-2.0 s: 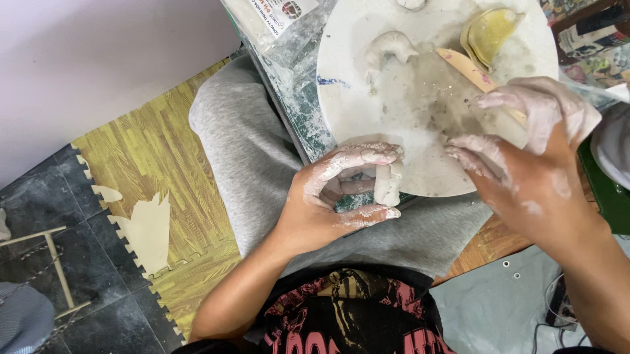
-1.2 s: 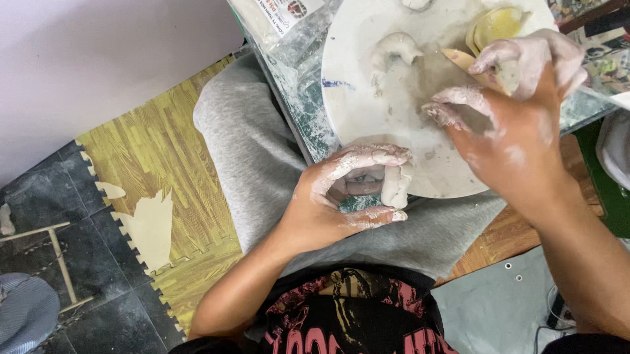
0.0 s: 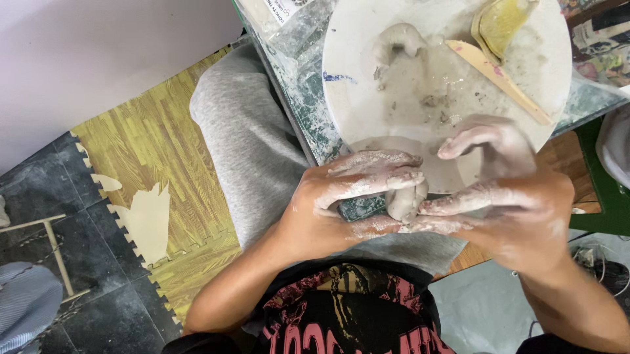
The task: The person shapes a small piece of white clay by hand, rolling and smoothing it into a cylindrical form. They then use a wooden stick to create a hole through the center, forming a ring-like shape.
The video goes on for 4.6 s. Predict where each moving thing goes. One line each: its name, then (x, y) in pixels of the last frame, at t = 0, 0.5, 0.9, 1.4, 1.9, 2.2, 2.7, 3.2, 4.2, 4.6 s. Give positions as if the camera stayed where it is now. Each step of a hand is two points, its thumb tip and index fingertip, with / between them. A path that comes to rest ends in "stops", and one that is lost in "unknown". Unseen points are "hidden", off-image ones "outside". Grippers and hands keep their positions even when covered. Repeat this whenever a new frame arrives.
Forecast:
white clay ring: (406, 199) (407, 200) (409, 203) (415, 228) (414, 241) (415, 239) (419, 253) (423, 253) (424, 239) (413, 206)
left hand: (402, 233)/(410, 178) (401, 241)/(403, 177) (397, 242)/(405, 173) (398, 261)/(413, 199) (402, 278)/(419, 217) (405, 281)/(418, 213) (403, 297)/(420, 228) (402, 289)/(428, 223) (413, 278)/(425, 217) (411, 234)/(409, 200)
right hand: (428, 232)/(444, 202) (393, 275)/(421, 207) (410, 282)/(437, 195) (412, 294)/(433, 234) (420, 315)/(436, 262) (453, 334)/(442, 250) (437, 302)/(455, 251) (484, 343)/(467, 243) (423, 347)/(451, 247) (390, 316)/(440, 230)

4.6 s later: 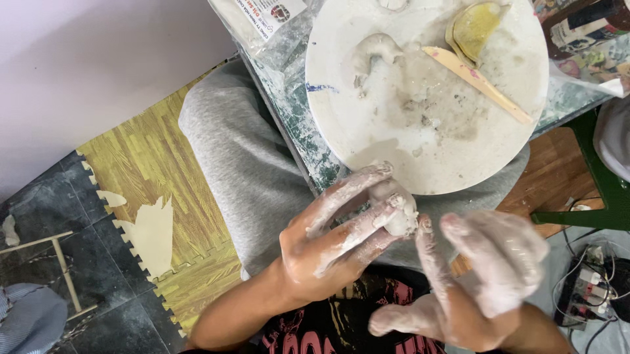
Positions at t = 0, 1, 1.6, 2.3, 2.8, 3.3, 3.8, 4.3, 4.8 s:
white clay ring: (396, 208) (391, 206) (383, 190) (397, 167) (407, 169) (377, 127) (377, 129) stops
left hand: (398, 236)/(390, 203) (398, 230)/(368, 179) (377, 217)/(366, 157) (349, 149)/(424, 160) (379, 190)/(398, 137) (386, 152)/(373, 94) (402, 166)/(394, 118) (393, 141)/(401, 95) (469, 253)/(468, 169)
right hand: (379, 318)/(425, 231) (387, 311)/(417, 225) (406, 278)/(427, 193) (409, 237)/(434, 160) (434, 235)/(448, 155) (518, 161)/(479, 143) (573, 148)/(483, 113) (461, 212)/(503, 102) outside/(550, 111)

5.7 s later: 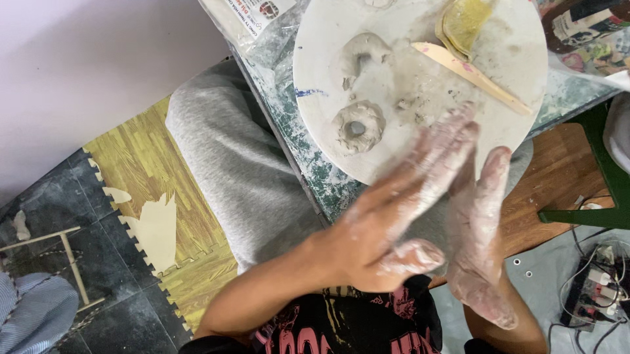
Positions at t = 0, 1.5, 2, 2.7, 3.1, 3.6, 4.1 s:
left hand: (430, 245)/(436, 154) (362, 177)/(362, 105) (356, 183)/(351, 157) (370, 193)/(363, 151) (354, 183)/(346, 147) (361, 183)/(354, 144) (357, 179)/(353, 145)
right hand: (512, 308)/(506, 141) (366, 257)/(415, 143) (362, 254)/(401, 158) (370, 235)/(419, 148) (357, 231)/(383, 150) (355, 211)/(396, 118) (364, 214)/(405, 126)

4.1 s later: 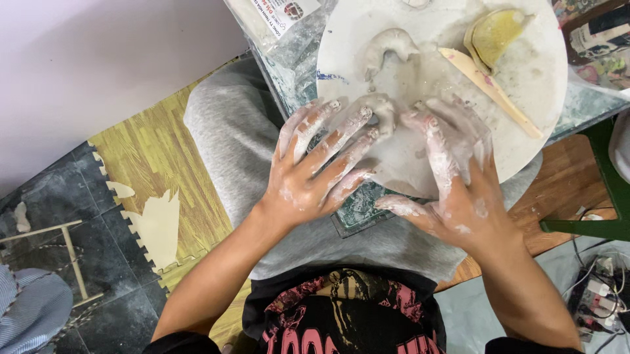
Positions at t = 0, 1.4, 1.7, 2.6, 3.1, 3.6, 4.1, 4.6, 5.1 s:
white clay ring: (376, 116) (384, 138) (385, 139) (391, 143) (392, 141) (397, 144) (393, 148) (391, 159) (374, 143)
wooden modeling knife: (490, 89) (490, 89) (490, 89) (490, 89) (490, 89) (490, 89) (490, 89) (498, 79) (511, 118)
left hand: (369, 175)/(367, 140) (361, 156)/(360, 124) (359, 159)/(356, 129) (383, 172)/(382, 104) (383, 174)/(378, 97) (392, 186)/(370, 99) (397, 192)/(398, 99) (356, 181)/(380, 120) (329, 107)/(394, 93)
right hand: (375, 209)/(424, 121) (387, 224)/(423, 112) (390, 222)/(419, 117) (426, 208)/(459, 108) (415, 223)/(443, 124) (411, 225)/(456, 118) (464, 190)/(483, 130) (508, 98)/(536, 57) (523, 141)/(515, 118)

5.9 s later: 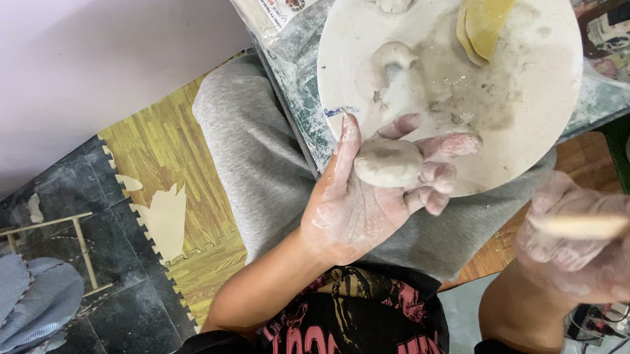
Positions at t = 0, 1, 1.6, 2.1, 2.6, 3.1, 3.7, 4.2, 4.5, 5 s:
white clay ring: (389, 163) (396, 173) (391, 174) (389, 179) (388, 183) (385, 188) (386, 183) (370, 182) (362, 173) (368, 173)
wooden modeling knife: (586, 226) (504, 194) (462, 257) (510, 225) (479, 239) (490, 249) (487, 234) (514, 238) (511, 220) (465, 243)
left hand: (341, 121)/(419, 133) (354, 127)/(412, 147) (355, 135)/(403, 163) (353, 146)/(399, 171) (357, 164)/(396, 171) (351, 172)/(389, 179) (366, 174)/(402, 174) (342, 141)/(389, 166) (334, 121)/(379, 164) (329, 126)/(376, 158)
right hand: (597, 254)/(580, 236) (520, 203)/(502, 195) (459, 263)/(458, 244) (500, 244)/(487, 228) (501, 239)/(490, 224) (491, 250)/(470, 227) (493, 233)/(497, 209) (513, 243)/(503, 215) (497, 229)/(493, 201) (466, 246)/(464, 223)

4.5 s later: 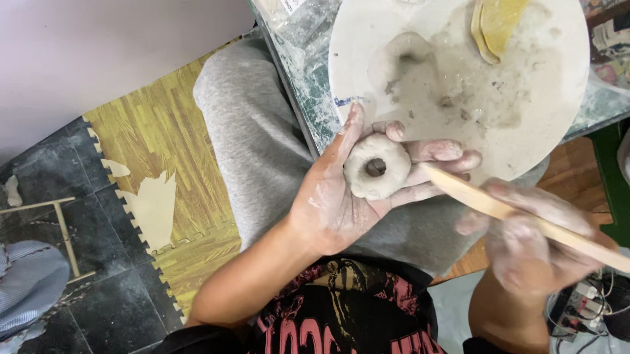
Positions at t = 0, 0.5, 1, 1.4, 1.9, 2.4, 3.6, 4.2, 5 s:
white clay ring: (377, 167) (384, 167) (385, 164) (384, 163) (395, 162) (410, 162) (404, 162) (411, 172) (412, 178)
wooden modeling knife: (527, 221) (479, 244) (465, 250) (495, 227) (481, 248) (494, 248) (509, 257) (513, 257) (526, 251)
left hand: (349, 111)/(397, 158) (344, 116)/(395, 152) (344, 120)/(396, 151) (342, 121)/(394, 150) (358, 127)/(403, 184) (380, 149)/(418, 142) (384, 162)/(404, 142) (388, 166)/(411, 153) (390, 169)/(418, 153)
right hand: (507, 230)/(506, 202) (475, 246)/(475, 223) (465, 252)/(467, 226) (476, 244)/(471, 216) (487, 253)/(502, 227) (494, 254)/(492, 222) (498, 260)/(495, 224) (506, 254)/(508, 227) (522, 254)/(525, 230)

